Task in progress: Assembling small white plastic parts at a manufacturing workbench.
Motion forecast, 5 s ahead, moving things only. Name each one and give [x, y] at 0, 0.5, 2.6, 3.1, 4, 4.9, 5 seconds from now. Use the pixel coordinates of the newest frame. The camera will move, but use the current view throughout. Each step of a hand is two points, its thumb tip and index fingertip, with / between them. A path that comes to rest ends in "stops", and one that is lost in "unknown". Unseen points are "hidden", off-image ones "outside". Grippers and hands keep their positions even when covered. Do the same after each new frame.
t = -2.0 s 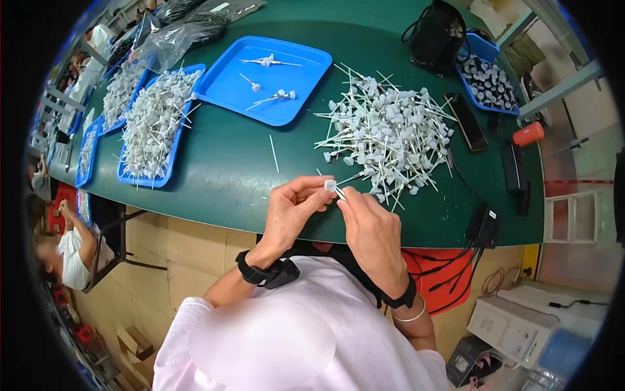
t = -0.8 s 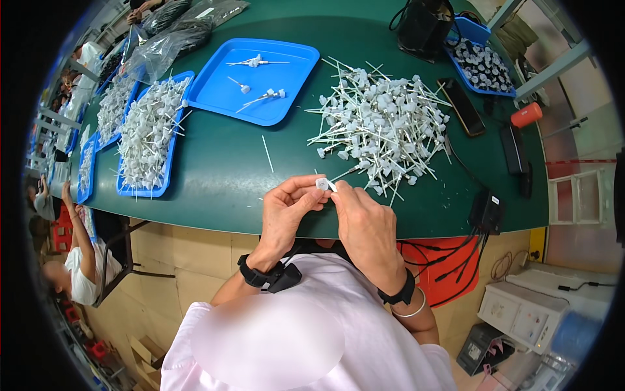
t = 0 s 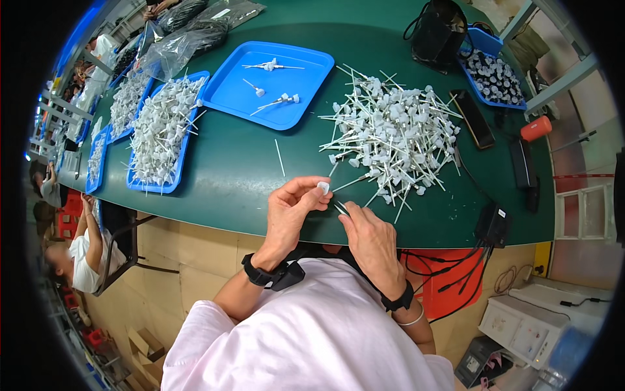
white-tipped tweezers: [342, 209] [345, 208] [383, 202] [345, 204] stops
white plastic pump with tube: [323, 187] [323, 189] [273, 114] stops
white plastic pump with tube: [334, 158] [334, 158] [348, 186] [334, 198] stops
left hand: [319, 189]/[324, 179] [321, 190]/[324, 182] [341, 192]/[349, 181] [332, 204]/[337, 192] stops
right hand: [342, 217]/[350, 208] [344, 217]/[351, 204] [379, 212]/[381, 198] [350, 213]/[352, 201] [347, 209]/[348, 200] [347, 207]/[347, 206] [347, 207]/[349, 208]

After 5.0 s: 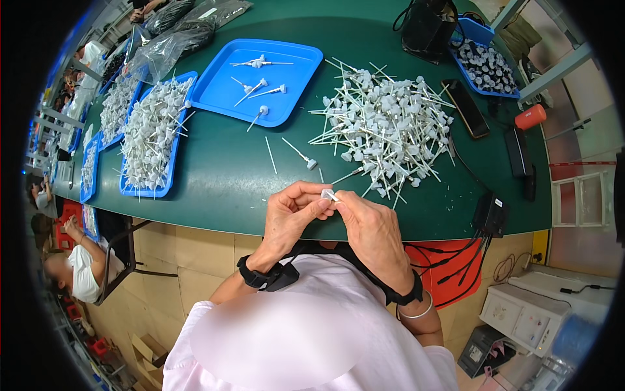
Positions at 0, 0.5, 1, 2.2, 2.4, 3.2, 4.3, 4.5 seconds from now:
white plastic pump with tube: [310, 162] [310, 162] [310, 162] [310, 162] [299, 159] [289, 162] stops
right hand: [341, 203]/[343, 203] [343, 201]/[346, 206] [338, 203]/[339, 218] [335, 209]/[343, 207] [336, 208]/[340, 204] [337, 209]/[343, 208] [342, 203]/[332, 218] [344, 203]/[336, 217]

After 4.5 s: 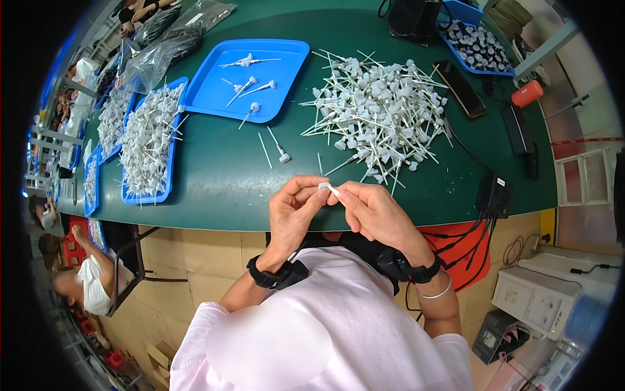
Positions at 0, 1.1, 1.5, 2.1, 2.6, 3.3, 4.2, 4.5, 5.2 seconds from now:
white-tipped tweezers: [335, 192] [346, 195] [349, 196] [348, 196] [349, 196] [343, 192] [318, 182] stops
white plastic pump with tube: [323, 185] [321, 184] [308, 182] [297, 179] [282, 185] [279, 175] [283, 177] [284, 179] [287, 183]
left hand: [323, 193]/[324, 181] [323, 185]/[325, 180] [318, 183]/[320, 180] [316, 180]/[323, 173] [307, 184]/[314, 177] [301, 177]/[309, 168] [307, 183]/[313, 172] stops
right hand: [340, 192]/[334, 207] [354, 199]/[350, 199] [355, 199]/[348, 199] [353, 198]/[346, 198] [354, 197]/[345, 198] [347, 198]/[345, 191] [329, 193]/[325, 180] [332, 196]/[326, 181] [333, 198]/[326, 183]

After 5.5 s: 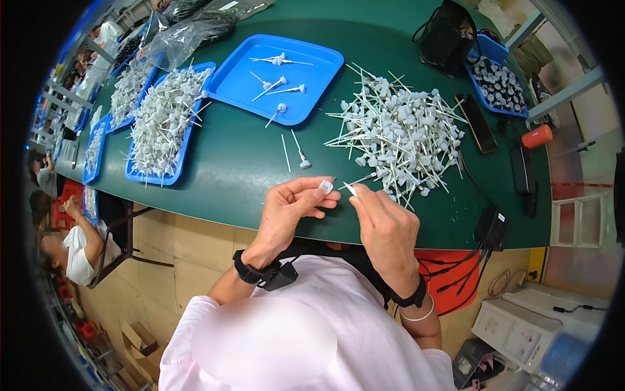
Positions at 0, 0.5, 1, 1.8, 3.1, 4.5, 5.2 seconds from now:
white-tipped tweezers: [352, 190] [347, 206] [349, 214] [354, 206] [339, 193] stops
white plastic pump with tube: [326, 187] [323, 180] [310, 78] stops
white plastic pump with tube: [304, 162] [304, 162] [304, 162] [335, 187] [331, 189] hidden [331, 191]
left hand: [321, 189]/[328, 181] [317, 184]/[325, 176] [283, 132]/[292, 118] [328, 193]/[323, 182] [327, 194]/[331, 182] unknown
right hand: [354, 202]/[358, 190] [350, 217]/[355, 205] [349, 222]/[353, 210] [352, 217]/[354, 200] [345, 204]/[345, 188] stops

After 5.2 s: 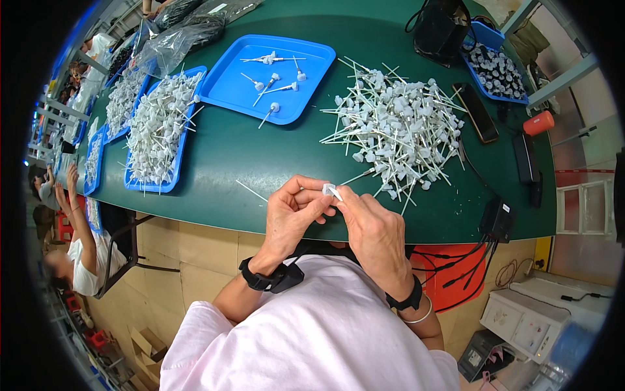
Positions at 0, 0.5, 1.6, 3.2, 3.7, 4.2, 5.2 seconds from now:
right hand: [343, 207]/[341, 188] [346, 206]/[342, 188] [340, 202]/[337, 218] [336, 208]/[338, 197] [335, 208]/[340, 196] [337, 206]/[336, 196] [348, 199]/[331, 210]

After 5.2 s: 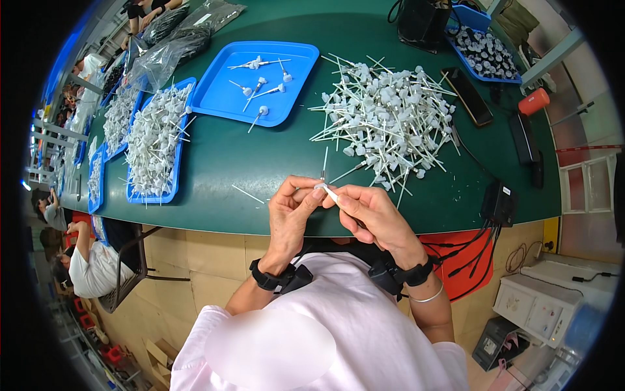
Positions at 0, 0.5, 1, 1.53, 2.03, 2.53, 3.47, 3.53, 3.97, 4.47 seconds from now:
white-tipped tweezers: [332, 195] [336, 194] [344, 196] [343, 201] [342, 199] [343, 199] stops
white plastic pump with tube: [320, 187] [324, 184] [323, 185] [325, 175] [320, 172] [316, 177] [307, 163] [308, 163] [292, 146] [213, 82]
left hand: [320, 191]/[319, 183] [324, 191]/[327, 175] [321, 185]/[327, 178] [319, 178]/[328, 168] [313, 175]/[322, 165] [309, 177]/[319, 170] [299, 170]/[308, 160] [298, 169]/[308, 160] [280, 149]/[289, 139] [256, 212]/[260, 190]
right hand: [340, 194]/[325, 206] [341, 194]/[327, 203] [349, 201]/[337, 201] stops

